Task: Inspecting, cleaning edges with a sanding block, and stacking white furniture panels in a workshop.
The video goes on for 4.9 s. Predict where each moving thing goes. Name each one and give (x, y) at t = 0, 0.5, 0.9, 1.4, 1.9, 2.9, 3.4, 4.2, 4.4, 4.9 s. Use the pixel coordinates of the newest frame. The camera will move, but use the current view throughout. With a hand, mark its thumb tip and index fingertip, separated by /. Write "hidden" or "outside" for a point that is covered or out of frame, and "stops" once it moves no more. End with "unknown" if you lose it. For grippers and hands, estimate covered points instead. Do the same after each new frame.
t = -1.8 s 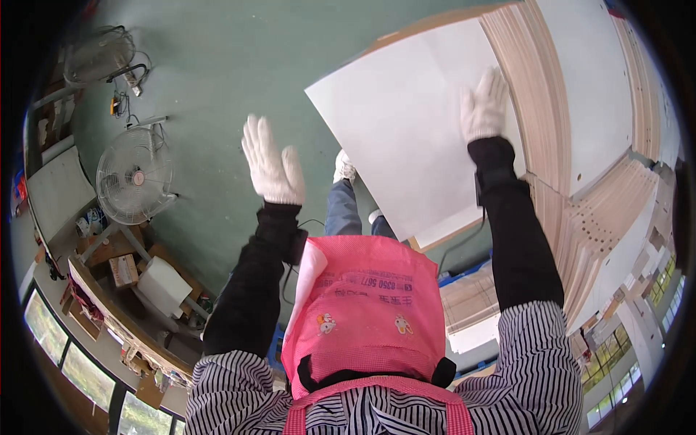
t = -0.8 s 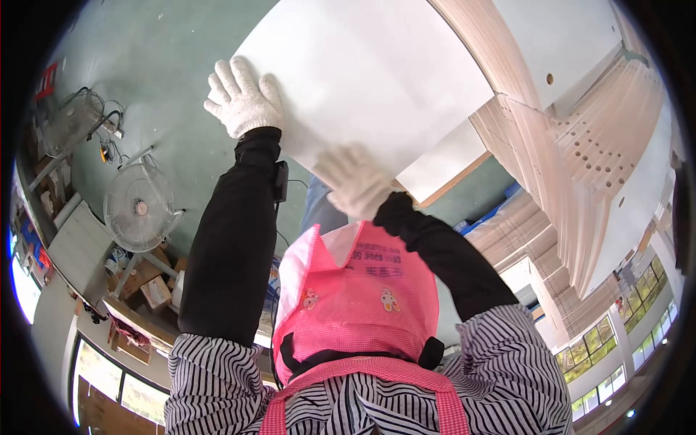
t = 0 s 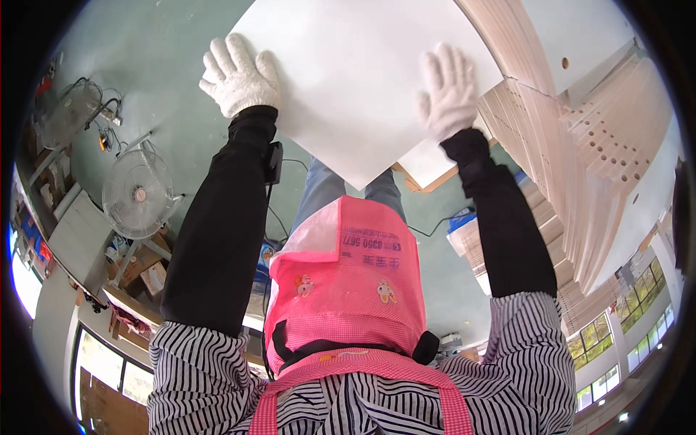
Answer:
white furniture panel with drilled holes: (353, 71) (353, 71) (353, 71) (368, 51) (367, 133) (335, 238) (245, 108) (255, 124) (262, 104) (338, 88)
left hand: (265, 57)/(232, 38) (271, 60)/(235, 40) (275, 64)/(242, 41) (261, 57)/(231, 39) (264, 144)/(269, 155) (159, 338)/(146, 291) (210, 334)/(182, 257) (259, 313)/(250, 297) (271, 310)/(257, 282) (296, 320)/(283, 269)
right hand: (416, 94)/(425, 55) (371, 72)/(400, 41) (299, 51)/(290, 17) (437, 102)/(471, 94) (458, 136)/(452, 139) unknown

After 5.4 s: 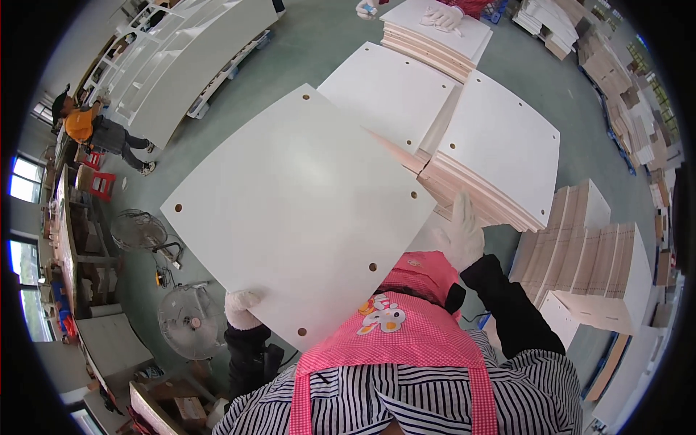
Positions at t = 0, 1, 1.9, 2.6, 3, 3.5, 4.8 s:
white furniture panel with drilled holes: (299, 207) (394, 153) (518, 137) (507, 144) (504, 140) (492, 129) (492, 129)
left hand: (251, 292)/(259, 265) (271, 154)/(299, 136) (504, 156)/(504, 154) (426, 135)/(418, 126) (443, 154)/(432, 138) (307, 204)/(297, 195) (323, 197)/(309, 182)
right hand: (434, 231)/(459, 195) (511, 148)/(500, 134) (534, 193)/(536, 177) (537, 201)/(541, 194) (545, 202)/(547, 197) (462, 278)/(464, 280) (390, 180)/(407, 168)

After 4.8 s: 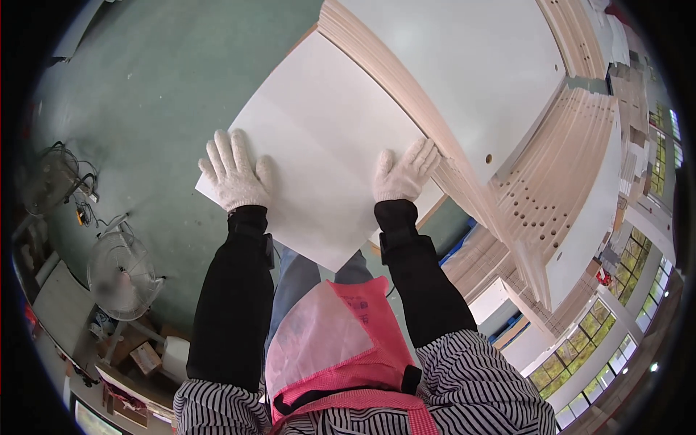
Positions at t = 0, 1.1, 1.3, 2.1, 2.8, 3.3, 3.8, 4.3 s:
white furniture panel with drilled holes: (321, 152) (321, 152) (321, 152) (321, 152) (325, 185) (323, 239) (357, 362) (379, 390)
left hand: (261, 160)/(235, 133) (251, 180)/(221, 160) (260, 185)/(232, 163) (318, 286)/(324, 269) (254, 209)/(221, 198) (224, 258)/(238, 254) (149, 405)/(140, 400) (249, 425)/(215, 367)
right hand: (388, 150)/(423, 138) (302, 144)/(302, 113) (305, 265)/(288, 239) (375, 174)/(397, 148) (389, 216)/(419, 205) (416, 232)/(402, 229) (484, 172)/(435, 140) (592, 166)/(552, 85)

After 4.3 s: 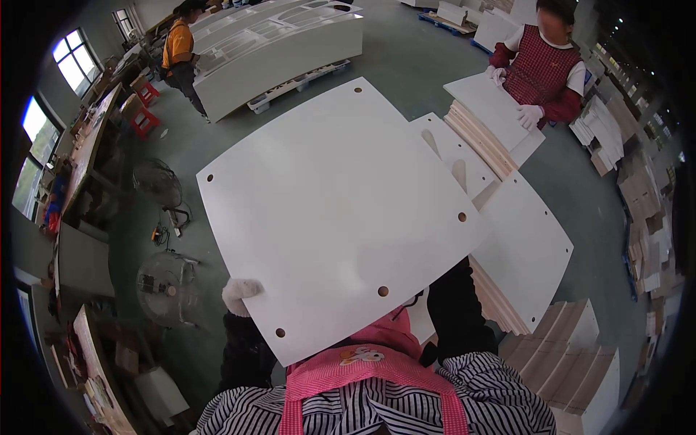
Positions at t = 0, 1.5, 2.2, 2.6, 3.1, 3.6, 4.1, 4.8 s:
white furniture panel with drilled holes: (332, 212) (323, 238) (306, 235) (316, 237) (309, 234) (321, 196) (314, 154) (479, 184)
left hand: (248, 288)/(263, 251) (288, 301)/(298, 274) (282, 303)/(295, 275) (285, 308)/(296, 278) (277, 298)/(284, 275) (274, 260)/(284, 238) (212, 195)/(239, 188) (385, 194)/(403, 179)
right hand: (447, 188)/(434, 171) (384, 234)/(406, 202) (349, 198)/(375, 174) (258, 176)/(268, 120) (385, 222)/(408, 198) (418, 246)/(386, 253) (414, 179)/(399, 184) (474, 264)/(484, 249)

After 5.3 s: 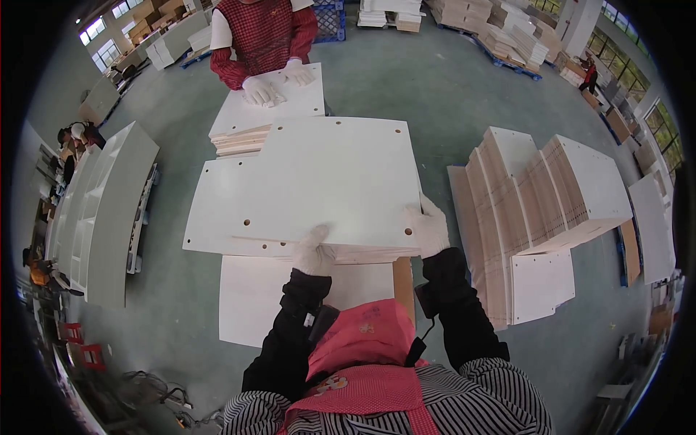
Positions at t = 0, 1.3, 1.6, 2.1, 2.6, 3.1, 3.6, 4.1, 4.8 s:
white furniture panel with drilled holes: (332, 183) (352, 188) (327, 139) stops
left hand: (319, 228)/(323, 222) (280, 227)/(275, 222) (266, 287)/(274, 285) (331, 390)/(337, 393) outside outside unknown
right hand: (408, 207)/(404, 196) (425, 213)/(431, 202) (374, 241)/(370, 232) (336, 351)/(342, 338) (352, 416)/(346, 408) outside outside outside outside

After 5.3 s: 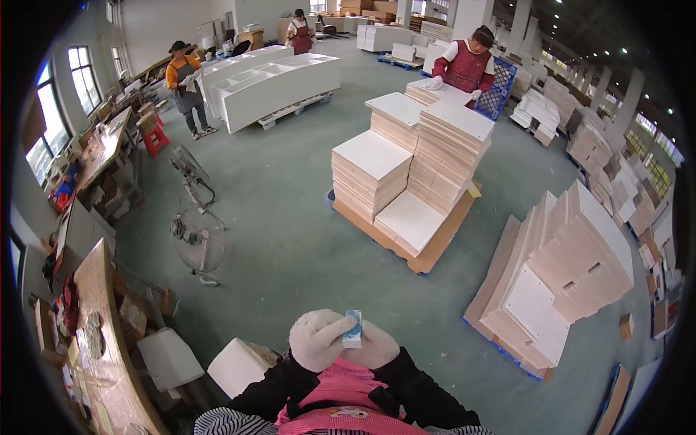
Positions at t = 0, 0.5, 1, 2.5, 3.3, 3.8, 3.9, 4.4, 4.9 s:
small blue and white sanding block: (352, 328) (395, 175) (472, 65) (447, 101) stops
left hand: (345, 335)/(347, 322) (358, 191)/(350, 171) (429, 123)/(431, 119) (449, 123)/(449, 118) (449, 125)/(449, 121) unknown
right hand: (346, 333)/(329, 330) (404, 169)/(392, 172) (476, 60)/(474, 62) (446, 101)/(448, 101) stops

